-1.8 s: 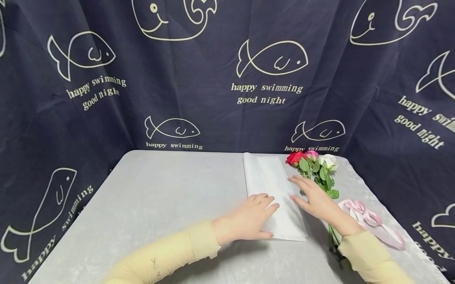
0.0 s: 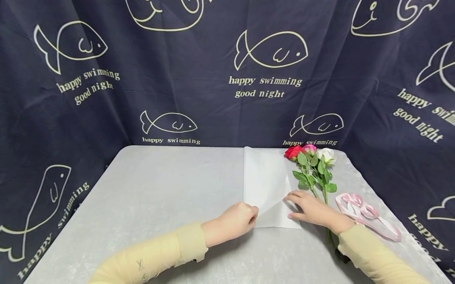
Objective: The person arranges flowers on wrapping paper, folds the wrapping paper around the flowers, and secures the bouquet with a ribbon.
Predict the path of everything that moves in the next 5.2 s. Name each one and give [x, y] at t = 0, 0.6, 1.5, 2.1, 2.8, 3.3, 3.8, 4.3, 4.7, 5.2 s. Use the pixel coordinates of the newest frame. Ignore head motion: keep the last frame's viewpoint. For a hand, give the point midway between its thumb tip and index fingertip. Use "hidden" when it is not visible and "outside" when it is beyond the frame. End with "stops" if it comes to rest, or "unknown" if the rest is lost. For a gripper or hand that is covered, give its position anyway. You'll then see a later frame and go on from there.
white wrapping paper sheet: [265, 188] [263, 188] [253, 187] [245, 188] [242, 191] [242, 191] [241, 191] [240, 192] [240, 194] [239, 197]
left hand: [257, 220] [248, 216] [235, 225] [208, 195] [203, 222] [217, 197] [223, 193] [223, 197] [223, 205] [222, 222]
right hand: [291, 209] [289, 212] [289, 213] [289, 212] [292, 212] [281, 203] [267, 208] [268, 211] [270, 211] [272, 210]

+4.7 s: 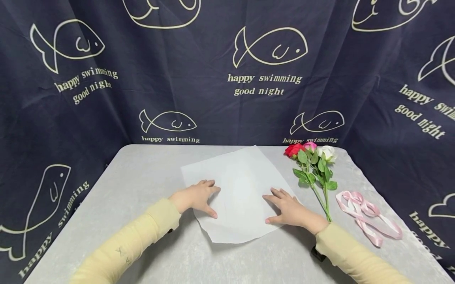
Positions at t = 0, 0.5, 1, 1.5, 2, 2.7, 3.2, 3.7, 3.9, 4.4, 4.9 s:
white wrapping paper sheet: [240, 192] [239, 195] [239, 198] [238, 200] [239, 201] [239, 202] [239, 202] stops
left hand: [223, 204] [221, 221] [225, 229] [234, 234] [238, 236] unknown
right hand: [270, 209] [272, 209] [273, 208] [274, 206] [276, 205] [293, 190] [316, 186] [322, 191] [321, 192] [320, 193] [318, 188]

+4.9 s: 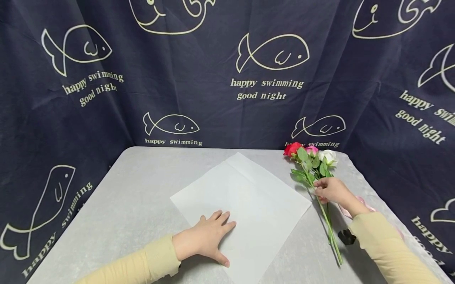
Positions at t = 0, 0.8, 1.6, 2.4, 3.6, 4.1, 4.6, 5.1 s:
red rose: [311, 183] [294, 170] [259, 169] [236, 177] [233, 186] stops
right hand: [319, 191] [301, 175] [264, 172] [240, 180] [238, 187] [262, 182] [292, 181] [324, 183]

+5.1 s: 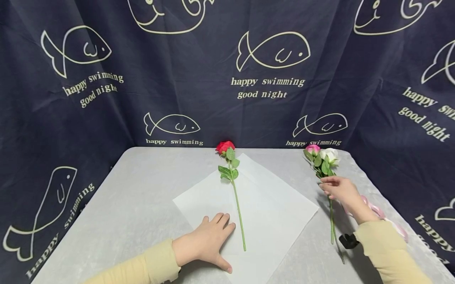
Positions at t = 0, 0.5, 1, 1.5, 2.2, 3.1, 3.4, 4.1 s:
white rose: [328, 183] [328, 183] [329, 187] [329, 187] [332, 181] [314, 162] [305, 160] [281, 161]
right hand: [326, 182] [333, 192] [334, 197] [333, 198] [337, 189] [318, 169] [309, 165] [286, 166]

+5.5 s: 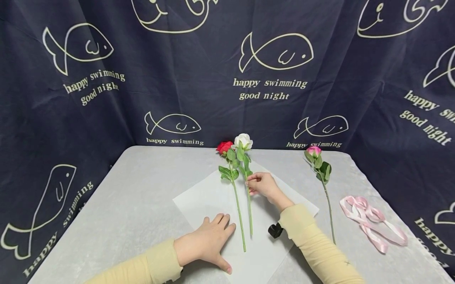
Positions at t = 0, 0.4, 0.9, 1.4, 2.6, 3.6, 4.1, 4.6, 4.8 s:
right hand: [251, 183] [248, 188] [247, 190] [247, 191] [286, 175] [329, 180] [332, 190] [332, 195] [331, 196]

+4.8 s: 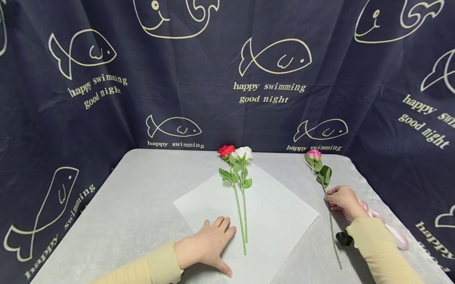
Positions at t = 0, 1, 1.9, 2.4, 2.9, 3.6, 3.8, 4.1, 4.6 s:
pink rose: [325, 190] [325, 192] [324, 181] [309, 174] [292, 171] [268, 175] [263, 178] [258, 183] [254, 189]
right hand: [331, 199] [329, 196] [325, 180] [312, 171] [295, 166] [272, 171] [267, 175] [263, 180] [259, 187]

